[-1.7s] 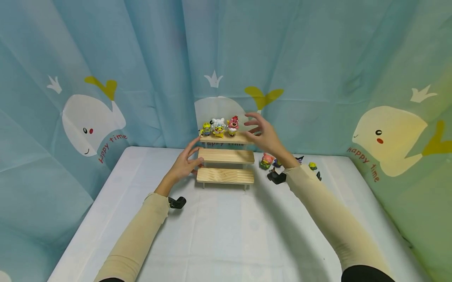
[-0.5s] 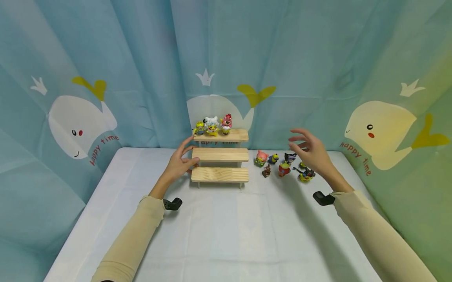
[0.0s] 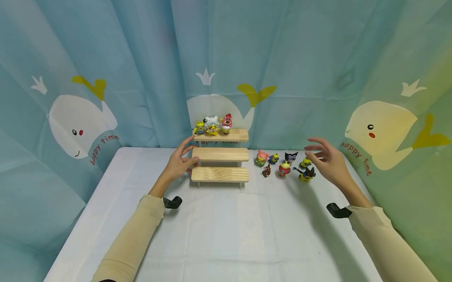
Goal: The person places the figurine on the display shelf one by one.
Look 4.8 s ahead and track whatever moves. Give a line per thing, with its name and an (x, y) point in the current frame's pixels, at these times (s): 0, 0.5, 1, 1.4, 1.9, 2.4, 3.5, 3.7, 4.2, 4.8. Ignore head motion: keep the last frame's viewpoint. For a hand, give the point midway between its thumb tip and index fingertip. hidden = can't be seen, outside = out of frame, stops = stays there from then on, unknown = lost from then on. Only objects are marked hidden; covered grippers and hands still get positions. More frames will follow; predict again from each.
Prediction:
yellow Pikachu figurine with black hat: (307, 174) (307, 174) (307, 174) (307, 174) (307, 174) (306, 174) (310, 176) (312, 177) (321, 168) (322, 165)
right hand: (315, 147) (323, 154) (323, 165) (321, 170) (318, 173) (317, 174) (321, 175) (322, 175) (330, 168) (333, 165)

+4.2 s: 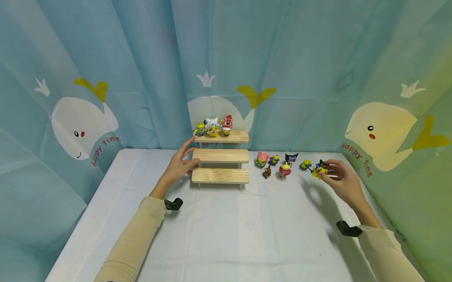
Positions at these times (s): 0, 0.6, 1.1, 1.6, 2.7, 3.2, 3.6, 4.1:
yellow Pikachu figurine with black hat: (321, 169) (322, 166) (314, 158) (297, 146) (258, 129) (244, 131) (240, 130) (239, 131)
right hand: (330, 169) (333, 166) (324, 159) (307, 146) (268, 127) (253, 127) (249, 128) (248, 129)

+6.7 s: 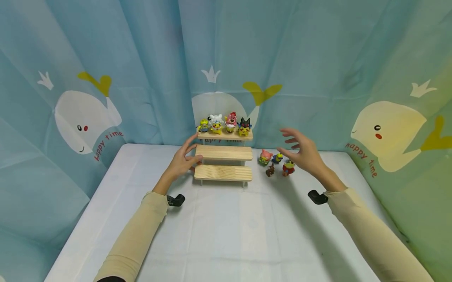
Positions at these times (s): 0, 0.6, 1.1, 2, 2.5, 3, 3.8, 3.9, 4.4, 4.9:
green alien figurine in red outfit: (288, 168) (288, 168) (288, 168) (289, 169) (289, 169) (289, 169) (298, 166) (300, 165) (302, 162) (292, 156)
right hand: (288, 141) (297, 152) (300, 160) (298, 167) (297, 167) (297, 167) (305, 164) (307, 163) (310, 160) (300, 154)

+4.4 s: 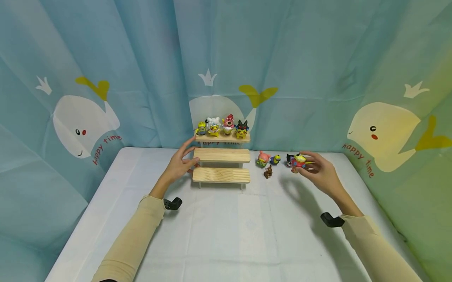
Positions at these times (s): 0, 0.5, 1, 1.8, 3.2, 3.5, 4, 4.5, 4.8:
green alien figurine in red outfit: (299, 163) (289, 157) (273, 152) (238, 148) (206, 147) stops
right hand: (307, 161) (297, 155) (281, 150) (246, 145) (214, 144) stops

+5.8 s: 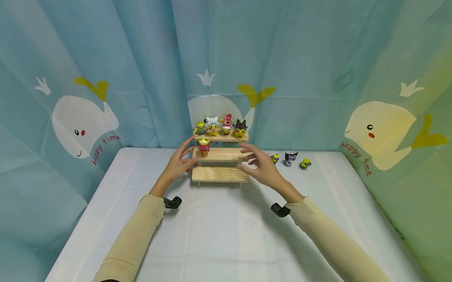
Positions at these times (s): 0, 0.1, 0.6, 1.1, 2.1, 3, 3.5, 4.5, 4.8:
small brown figurine: (266, 172) (266, 172) (266, 172) (266, 172) (266, 171) (267, 171) (266, 171) (274, 162) (278, 159)
right hand: (247, 156) (252, 157) (274, 160) (280, 161) (276, 168) (276, 171) (276, 170) (282, 164) (287, 159)

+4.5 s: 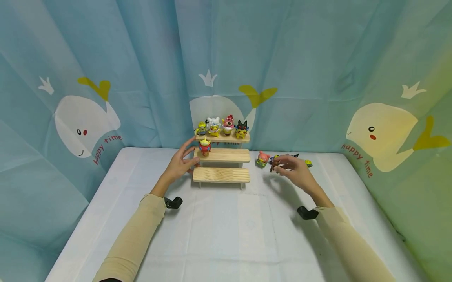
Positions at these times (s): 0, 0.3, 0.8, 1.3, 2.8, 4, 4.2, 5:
small brown figurine: (275, 163) (280, 159) (282, 159) (276, 158) (230, 149) (217, 150) stops
right hand: (283, 165) (288, 160) (290, 159) (284, 157) (239, 148) (225, 148) stops

